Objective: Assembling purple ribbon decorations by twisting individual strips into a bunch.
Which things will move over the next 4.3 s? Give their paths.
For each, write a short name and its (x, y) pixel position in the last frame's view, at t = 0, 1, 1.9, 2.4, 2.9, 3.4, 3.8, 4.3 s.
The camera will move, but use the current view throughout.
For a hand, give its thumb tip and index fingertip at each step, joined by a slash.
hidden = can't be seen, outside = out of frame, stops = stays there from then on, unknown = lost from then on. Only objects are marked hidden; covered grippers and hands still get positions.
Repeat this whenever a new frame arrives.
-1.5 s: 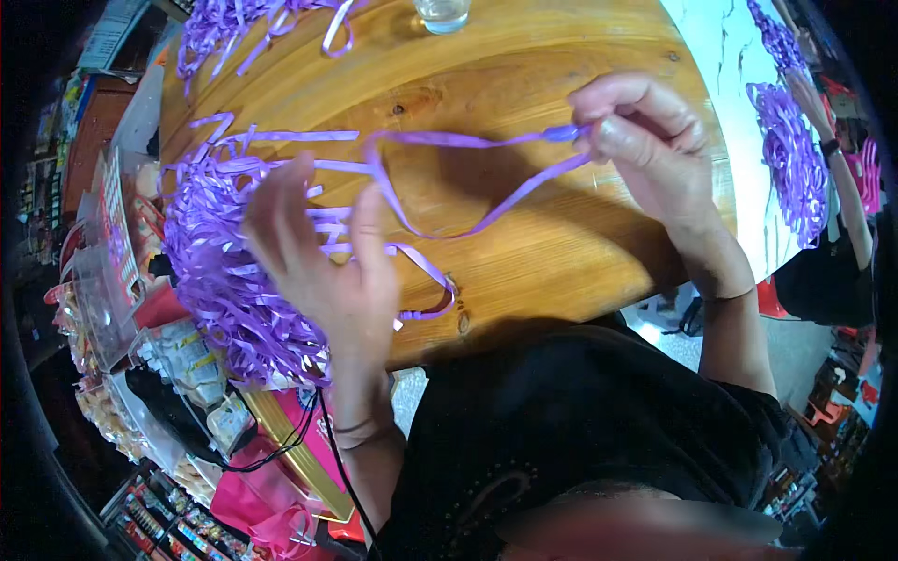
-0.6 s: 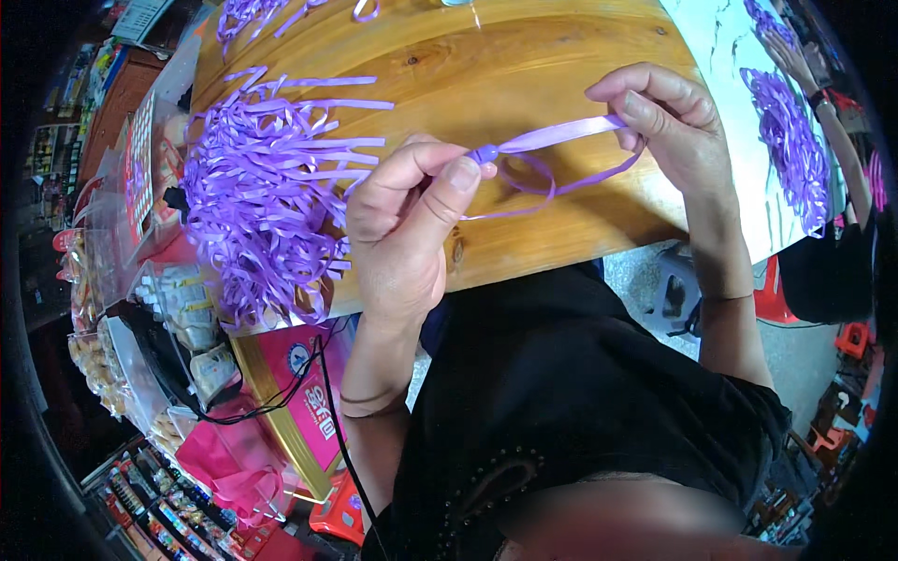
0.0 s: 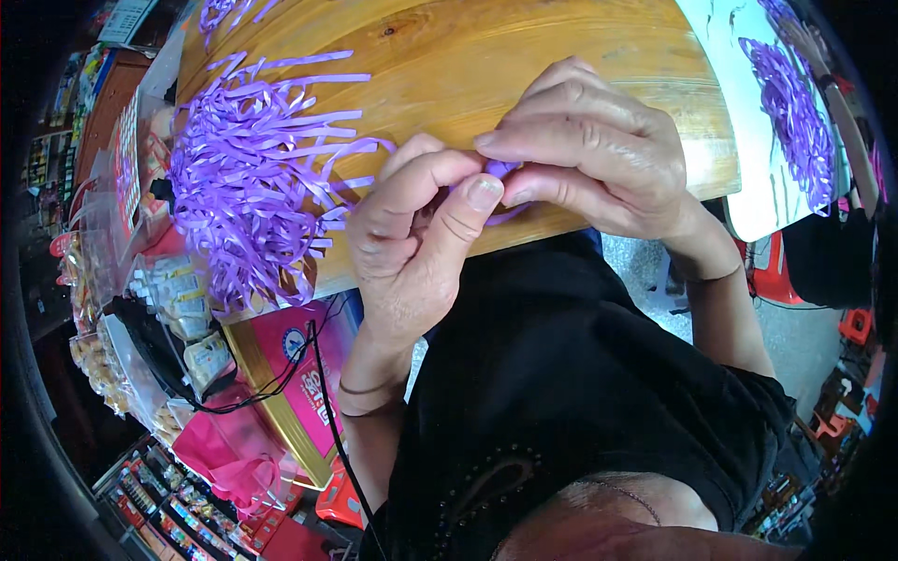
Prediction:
purple ribbon loop with bead: (501, 171) (498, 207) (524, 189) (460, 63) (381, 68) (435, 48) (467, 71) (459, 74)
left hand: (496, 185)/(487, 171) (507, 226)/(483, 195) (514, 231)/(523, 215) (313, 71)/(356, 53) (173, 189)/(191, 170) (265, 170)/(295, 123) (363, 158)/(369, 134) (300, 171)/(328, 156)
right hand: (519, 203)/(495, 143) (531, 219)/(513, 173) (546, 224)/(552, 235) (526, 135)/(511, 136) (548, 68)/(535, 68) (629, 3)/(614, 20) outside (634, 30)/(633, 23)

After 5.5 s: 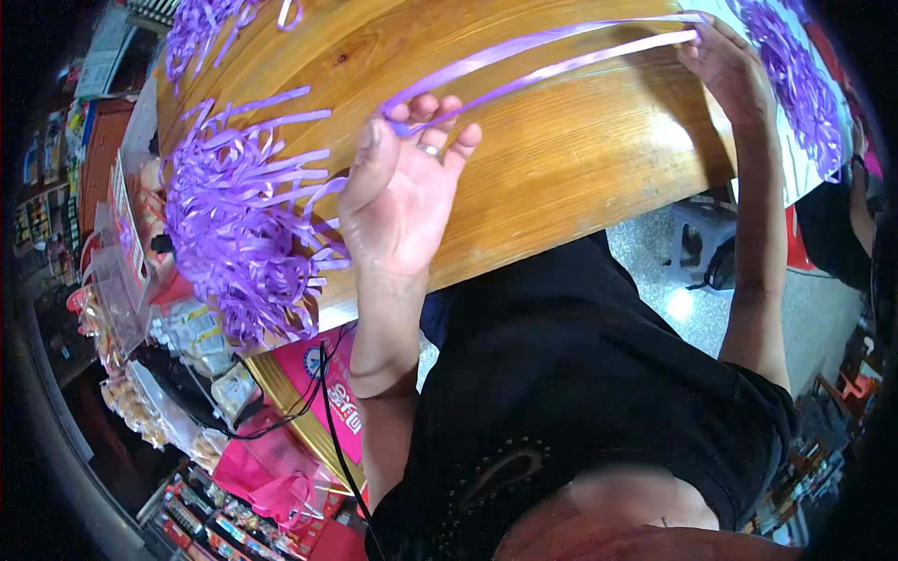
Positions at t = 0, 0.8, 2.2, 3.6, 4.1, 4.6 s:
purple ribbon loop with bead: (530, 42) (552, 41) outside stops
purple ribbon loop with bead: hidden hidden hidden hidden (170, 254) (221, 201)
left hand: (370, 128)/(395, 110) (389, 150)/(415, 73) (404, 158)/(399, 149) (310, 338)/(301, 337) (198, 331)/(171, 335) (212, 266)/(210, 249)
right hand: (708, 30)/(688, 18) (695, 28)/(681, 26) (545, 11)/(532, 2) (150, 193)/(161, 182) (145, 265)/(159, 263) (234, 185)/(233, 171)

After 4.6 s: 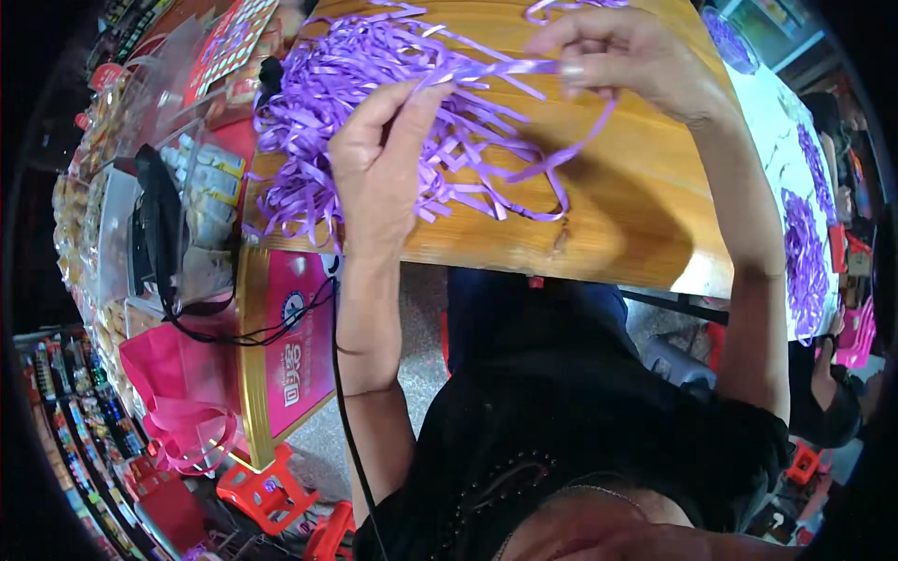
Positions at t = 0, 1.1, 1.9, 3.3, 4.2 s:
purple ribbon loop with bead: (526, 67) (643, 114) (653, 132) (658, 138) (648, 147)
left hand: (437, 96)/(441, 86) (648, 133)/(641, 107) (641, 129)/(639, 130) (660, 152)/(657, 137) (654, 155)/(649, 147)
right hand: (560, 72)/(545, 64) (654, 116)/(643, 106) (673, 150)/(672, 129) (672, 148)/(672, 134) (678, 151)/(683, 140)

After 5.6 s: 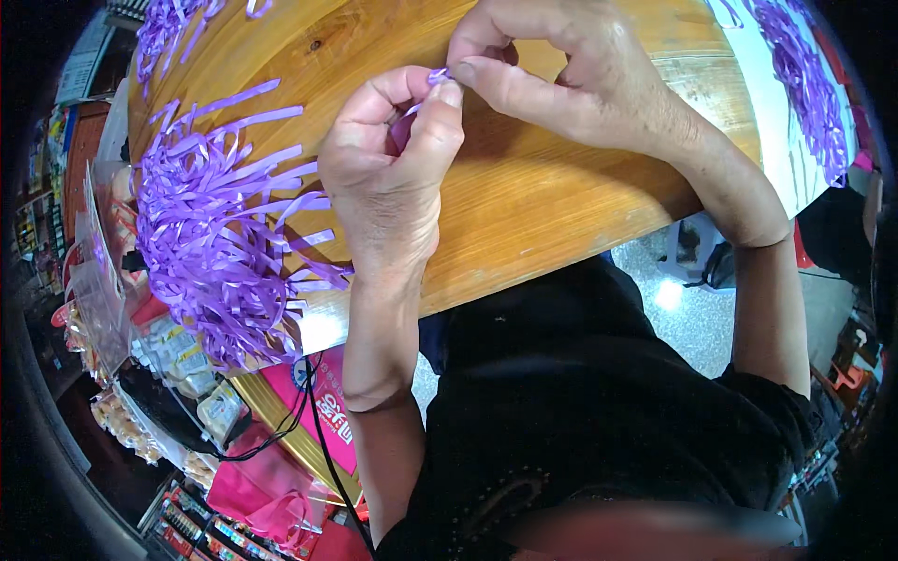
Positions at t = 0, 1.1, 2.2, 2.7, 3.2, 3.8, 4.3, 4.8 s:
purple ribbon loop with bead: (432, 83) (443, 70) (437, 74) (437, 79) (444, 85) (415, 127) (437, 75) (451, 75)
left hand: (456, 88)/(445, 77) (426, 90)/(439, 72) (432, 95)/(434, 73) (433, 94)/(437, 72) (459, 103)/(448, 74) (465, 105)/(464, 92) (414, 93)/(415, 82) (435, 94)/(437, 83)
right hand: (488, 72)/(489, 56) (495, 82)/(470, 58) (500, 86)/(488, 66) (502, 99)/(491, 82) (531, 99)/(516, 91) (491, 77)/(471, 57) (541, 23)/outside (507, 55)/(490, 33)

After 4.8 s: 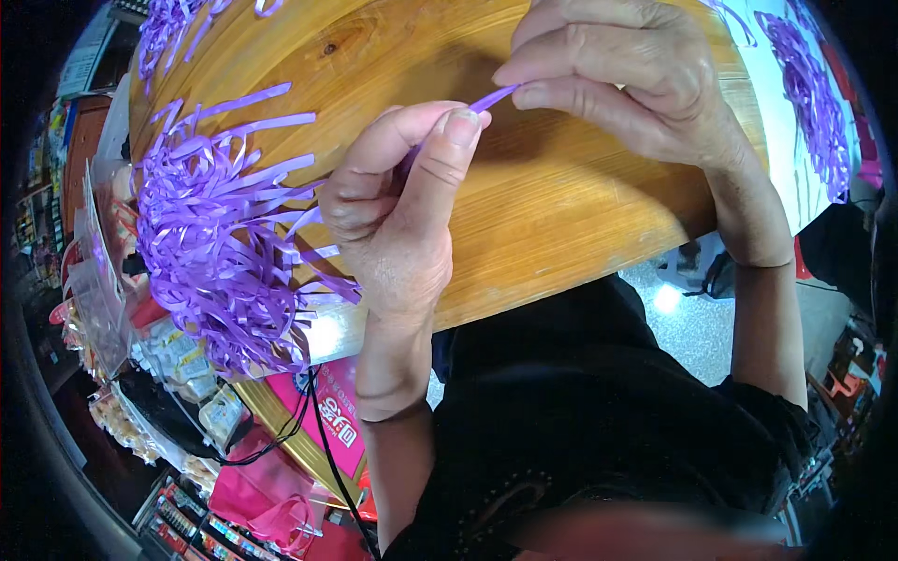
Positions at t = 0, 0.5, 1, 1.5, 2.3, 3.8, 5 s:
purple ribbon loop with bead: (484, 102) (402, 93) (431, 101) (490, 73) (491, 104) (451, 127) (551, 88)
left hand: (466, 122)/(468, 110) (419, 117)/(468, 98) (82, 258)/(88, 218) (173, 209)/(139, 238) (415, 98)/(374, 59) (501, 110)/(491, 102) (551, 110)/(541, 88)
right hand: (545, 84)/(529, 58) (512, 167)/(394, 40) (551, 83)/(506, 73) (600, 60)/(545, 44) (578, 74)/(551, 61) (584, 136)/(560, 121) (582, 113)/(538, 62)

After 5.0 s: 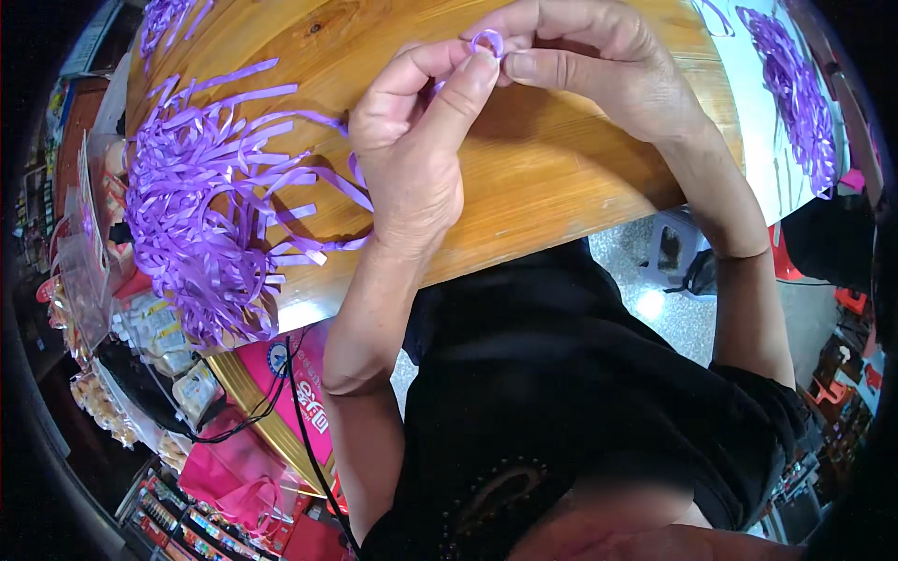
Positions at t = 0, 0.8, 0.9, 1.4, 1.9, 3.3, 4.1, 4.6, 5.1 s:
purple ribbon loop with bead: (484, 46) (444, 61) (440, 62) (421, 70) (461, 62) (452, 58) (463, 83) (470, 77) (472, 62)
left hand: (489, 68)/(481, 50) (454, 91)/(454, 85) (455, 94)/(454, 87) (444, 66)/(435, 57) (459, 73)/(449, 61) (453, 82)/(445, 61) (490, 100)/(479, 73) (481, 88)/(475, 70) (459, 85)/(453, 64)
right hand: (509, 62)/(468, 23) (511, 109)/(491, 86) (513, 94)/(490, 68) (488, 69)/(481, 41) (493, 59)/(486, 62) (497, 75)/(477, 54) (511, 68)/(504, 64) (508, 61)/(500, 58) (525, 35)/outside

